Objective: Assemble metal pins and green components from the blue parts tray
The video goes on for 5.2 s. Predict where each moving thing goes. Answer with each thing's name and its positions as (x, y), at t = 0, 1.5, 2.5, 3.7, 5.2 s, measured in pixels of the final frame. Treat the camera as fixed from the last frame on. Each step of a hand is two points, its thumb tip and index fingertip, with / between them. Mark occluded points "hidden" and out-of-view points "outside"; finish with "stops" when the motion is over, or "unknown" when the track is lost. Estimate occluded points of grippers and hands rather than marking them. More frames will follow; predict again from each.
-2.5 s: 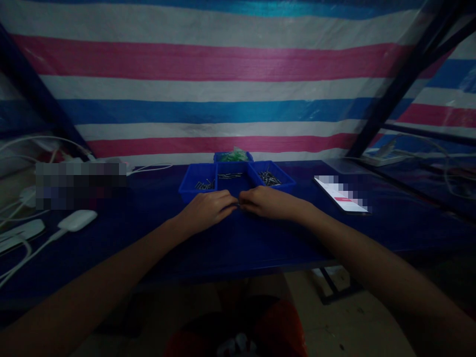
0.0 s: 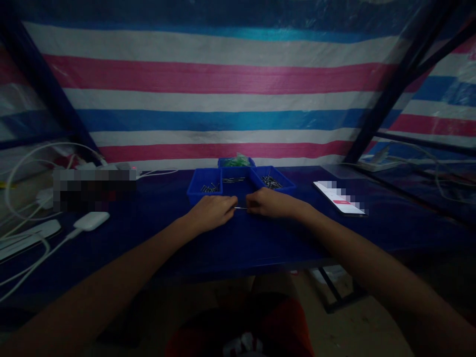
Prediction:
right hand: (253, 210)/(252, 212) (252, 209)/(253, 211) (251, 209)/(253, 213) (269, 176)/(269, 176) (236, 195)/(234, 196)

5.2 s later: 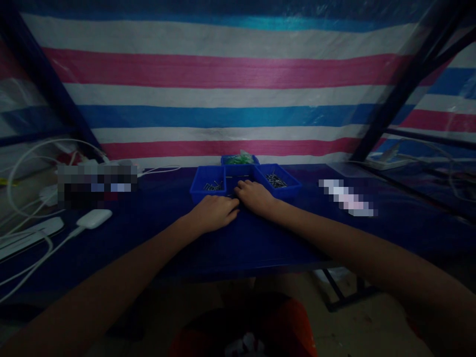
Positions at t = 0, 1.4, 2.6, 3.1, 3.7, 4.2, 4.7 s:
right hand: (240, 193)/(238, 194) (243, 199)/(240, 196) (246, 202)/(244, 204) (246, 208)/(243, 207) (251, 204)/(247, 208) stops

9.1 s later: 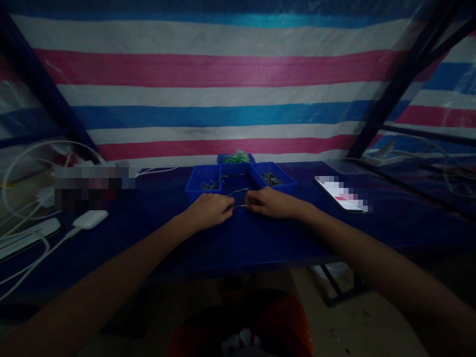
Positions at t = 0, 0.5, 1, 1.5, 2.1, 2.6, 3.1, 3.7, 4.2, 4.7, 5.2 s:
left hand: (232, 208)/(229, 210) (234, 206)/(229, 208) (239, 207)/(240, 204) (239, 208)/(240, 207) (235, 208)/(234, 207) (235, 205)/(231, 206) (231, 206)/(230, 205) (234, 205)/(231, 204) (234, 204)/(230, 205) (235, 205)/(230, 206) (239, 207)/(241, 203)

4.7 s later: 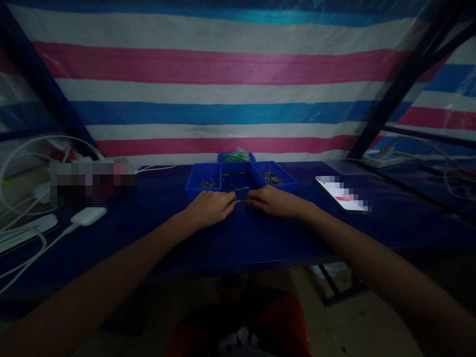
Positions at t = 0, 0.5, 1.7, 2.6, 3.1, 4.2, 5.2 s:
left hand: (235, 204)/(230, 204) (239, 205)/(241, 202) (237, 206)/(232, 206) (234, 204)/(231, 206) stops

